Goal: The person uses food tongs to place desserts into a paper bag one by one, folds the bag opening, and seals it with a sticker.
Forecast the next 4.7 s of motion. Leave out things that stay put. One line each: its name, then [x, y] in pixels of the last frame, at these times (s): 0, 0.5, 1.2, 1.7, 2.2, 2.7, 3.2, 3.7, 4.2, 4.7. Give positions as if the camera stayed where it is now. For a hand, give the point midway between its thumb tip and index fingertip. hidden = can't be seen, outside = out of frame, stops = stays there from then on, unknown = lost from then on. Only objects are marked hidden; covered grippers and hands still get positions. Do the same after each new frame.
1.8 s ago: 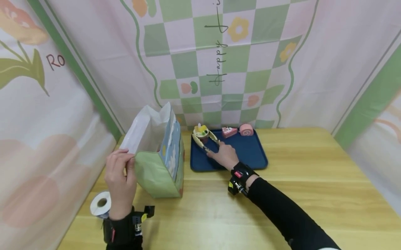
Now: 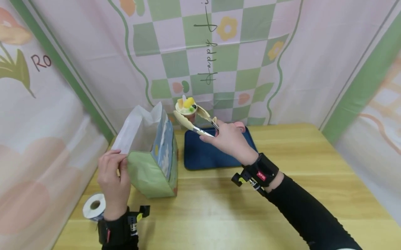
metal food tongs with cream tips: [202, 126] [198, 120] [181, 123] [169, 132] [184, 128] [207, 129] [224, 131] [238, 132] [245, 136] [248, 139]
fruit-topped cupcake: [186, 109] [178, 100] [153, 104] [140, 115] hidden hidden hidden hidden hidden hidden
right hand: [214, 136] [208, 127] [191, 126] [180, 136] [197, 135] [217, 137] [233, 137] [245, 138] [250, 139] [254, 141]

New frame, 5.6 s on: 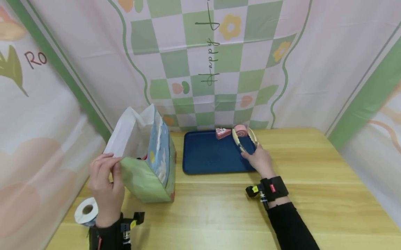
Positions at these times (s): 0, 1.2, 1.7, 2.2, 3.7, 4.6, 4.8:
metal food tongs with cream tips: [250, 147] [251, 140] [248, 138] [237, 138] [185, 130] [178, 134] [192, 133]
pink swiss roll cake: [241, 131] [240, 122] [234, 118] [218, 116] [151, 109] [141, 152] [141, 152]
right hand: [256, 149] [256, 148] [254, 147] [243, 146] [198, 141] [193, 143] [204, 142]

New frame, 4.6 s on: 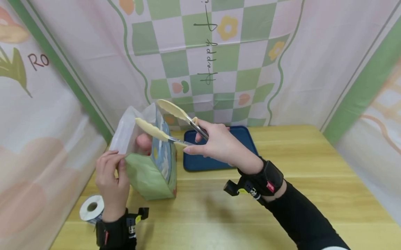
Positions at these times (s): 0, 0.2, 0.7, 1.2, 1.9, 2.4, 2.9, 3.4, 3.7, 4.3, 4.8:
metal food tongs with cream tips: [180, 131] [193, 129] [213, 132] [221, 136] [230, 138] [232, 140] [231, 142] [231, 142] [231, 142] [230, 141] [230, 139]
right hand: [194, 139] [205, 138] [222, 139] [229, 143] [240, 139] [240, 141] [237, 146] [239, 145] [239, 147] [238, 146] [237, 144]

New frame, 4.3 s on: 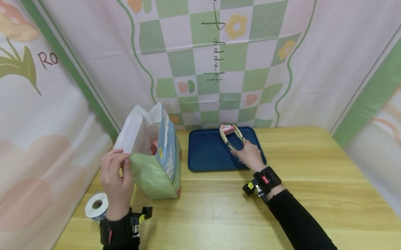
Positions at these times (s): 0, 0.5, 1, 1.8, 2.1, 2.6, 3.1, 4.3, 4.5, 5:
metal food tongs with cream tips: [236, 142] [236, 140] [233, 136] [223, 126] [217, 124] [201, 127] [180, 134] [213, 133] [223, 134] [251, 137]
pink triangular cake slice: [227, 129] [226, 126] [222, 120] [207, 107] [200, 104] [180, 106] [155, 112] hidden hidden hidden
right hand: [244, 147] [243, 145] [239, 143] [233, 131] [227, 129] [215, 132] [195, 138] [224, 143] [233, 144] [258, 144]

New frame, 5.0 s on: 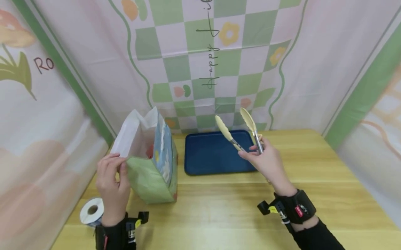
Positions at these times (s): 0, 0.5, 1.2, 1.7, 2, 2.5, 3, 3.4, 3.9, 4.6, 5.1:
metal food tongs with cream tips: [245, 139] [267, 146] [280, 161] [282, 165] [282, 166] [285, 171] stops
left hand: [129, 160] [130, 160] [130, 160] [130, 160] [131, 160] [132, 159] [131, 171] [158, 177] [147, 174] [117, 160] [119, 154]
right hand: [253, 146] [274, 154] [289, 166] [290, 172] [291, 171] [255, 143] [190, 132] [178, 126] [177, 130] [188, 147] [177, 131]

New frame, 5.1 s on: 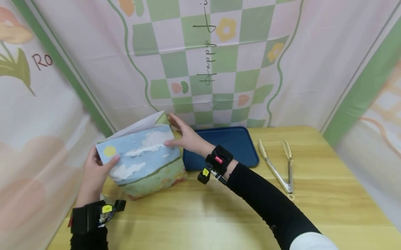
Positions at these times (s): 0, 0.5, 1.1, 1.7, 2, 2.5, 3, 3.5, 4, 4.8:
paper bag with landscape print: [143, 157] [144, 161] [144, 162] [145, 165] stops
roll of stickers: [88, 206] [88, 206] [88, 206] [88, 206] [88, 206] [88, 206] [88, 206] [102, 209] [111, 212] [174, 198]
left hand: [116, 150] [121, 154] [118, 154] [122, 157] [124, 162] [129, 171] [119, 172] [105, 205] [116, 207] [175, 192]
right hand: [174, 127] [175, 138] [178, 141] [172, 140] [176, 143] [175, 150] [176, 153] [189, 161] [188, 189] [185, 191]

